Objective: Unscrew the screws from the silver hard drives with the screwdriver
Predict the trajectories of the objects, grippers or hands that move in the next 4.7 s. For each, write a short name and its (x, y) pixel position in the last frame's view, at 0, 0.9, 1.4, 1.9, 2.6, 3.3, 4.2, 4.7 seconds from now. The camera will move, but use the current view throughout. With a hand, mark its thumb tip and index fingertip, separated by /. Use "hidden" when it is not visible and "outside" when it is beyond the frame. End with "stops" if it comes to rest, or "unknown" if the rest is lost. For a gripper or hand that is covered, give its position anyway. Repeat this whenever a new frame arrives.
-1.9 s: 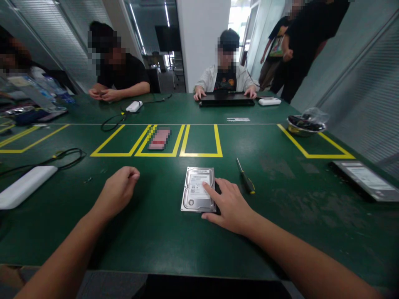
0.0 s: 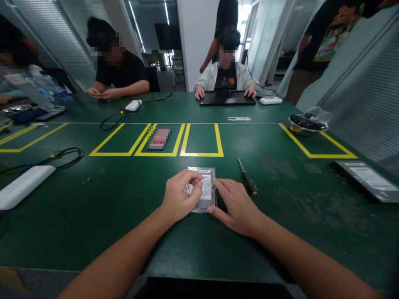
left hand: (199, 183)/(202, 182) (210, 189)/(212, 191) (214, 193)/(214, 197) (214, 192)/(214, 195) (215, 186)/(214, 187) (216, 185)/(215, 188) (216, 187)/(216, 187) (217, 188)/(215, 186)

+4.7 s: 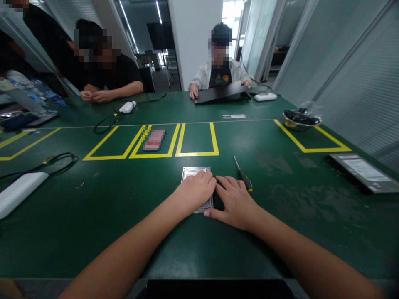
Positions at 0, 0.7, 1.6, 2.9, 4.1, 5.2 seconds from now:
left hand: (211, 187)/(210, 185) (212, 185)/(211, 188) (211, 186)/(212, 188) (209, 186)/(210, 189) (207, 191)/(205, 167) (206, 192)/(204, 169)
right hand: (206, 212)/(210, 183) (205, 213)/(210, 183) (205, 211)/(210, 182) (207, 213)/(211, 184) (209, 208)/(214, 177) (240, 184)/(239, 178)

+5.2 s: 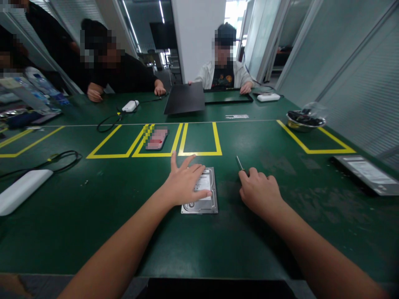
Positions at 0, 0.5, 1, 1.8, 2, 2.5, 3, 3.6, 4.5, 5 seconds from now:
black and yellow screwdriver: (244, 174) (245, 173) (247, 167) (262, 168) (261, 171) (261, 170) (251, 156) (227, 159) stops
left hand: (210, 191)/(207, 168) (211, 190)/(202, 188) (213, 194)/(202, 198) (214, 194)/(205, 197) (214, 193)/(205, 197) (214, 192)/(206, 195) (213, 194)/(213, 192) stops
right hand: (244, 184)/(243, 178) (245, 182)/(241, 174) (250, 170)/(249, 167) (257, 170)/(276, 155) (257, 172)/(270, 156) (257, 171)/(270, 152) (246, 161)/(252, 139) (224, 163)/(225, 145) (224, 164)/(226, 146) (224, 166)/(226, 147)

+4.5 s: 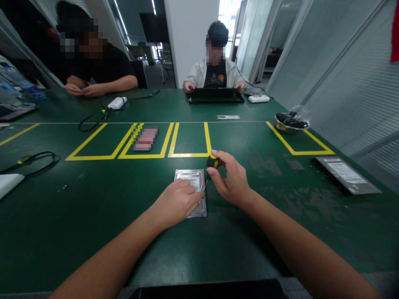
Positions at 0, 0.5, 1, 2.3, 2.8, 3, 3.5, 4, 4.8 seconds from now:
black and yellow screwdriver: (211, 169) (210, 169) (210, 170) (211, 172) (211, 172) (211, 172) (212, 172) (209, 174) (204, 178)
right hand: (210, 171)/(212, 152) (210, 172)/(211, 154) (210, 173)/(211, 156) (210, 174)/(214, 156) (210, 174)/(213, 156) (211, 174)/(215, 156) (212, 174)/(216, 156) (210, 176)/(210, 160) (203, 168)/(204, 168)

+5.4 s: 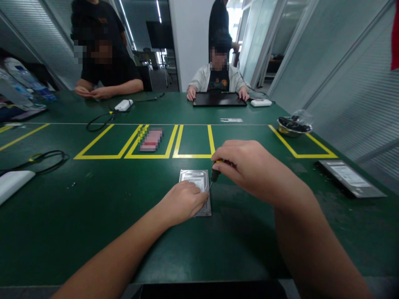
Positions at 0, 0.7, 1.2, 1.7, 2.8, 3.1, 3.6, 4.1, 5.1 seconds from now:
left hand: (205, 201)/(205, 199) (205, 196)/(205, 188) (205, 195)/(204, 192) (205, 195)/(206, 188) (205, 195)/(206, 187) (205, 195)/(206, 187) (205, 195)/(204, 190) (205, 195)/(206, 188) (204, 195)/(207, 188)
right hand: (216, 163)/(217, 167) (223, 169)/(208, 174) (216, 170)/(207, 175) (217, 169)/(211, 173) (220, 165)/(214, 170) (221, 165)/(215, 170) (215, 167)/(217, 170) (218, 165)/(213, 171) (216, 165)/(209, 165)

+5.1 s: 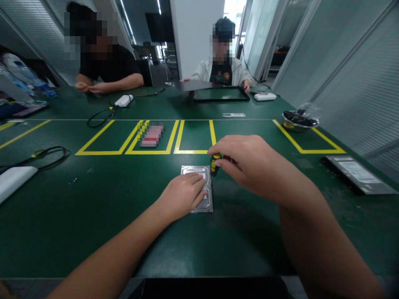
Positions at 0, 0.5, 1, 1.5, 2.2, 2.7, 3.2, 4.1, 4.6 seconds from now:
right hand: (219, 159)/(212, 159) (217, 159)/(210, 157) (219, 158)/(212, 157) (219, 158)/(212, 158) (222, 157)/(213, 157) (221, 158)/(210, 159) (224, 157)/(208, 157) (223, 160)/(209, 161) (211, 163)/(211, 165)

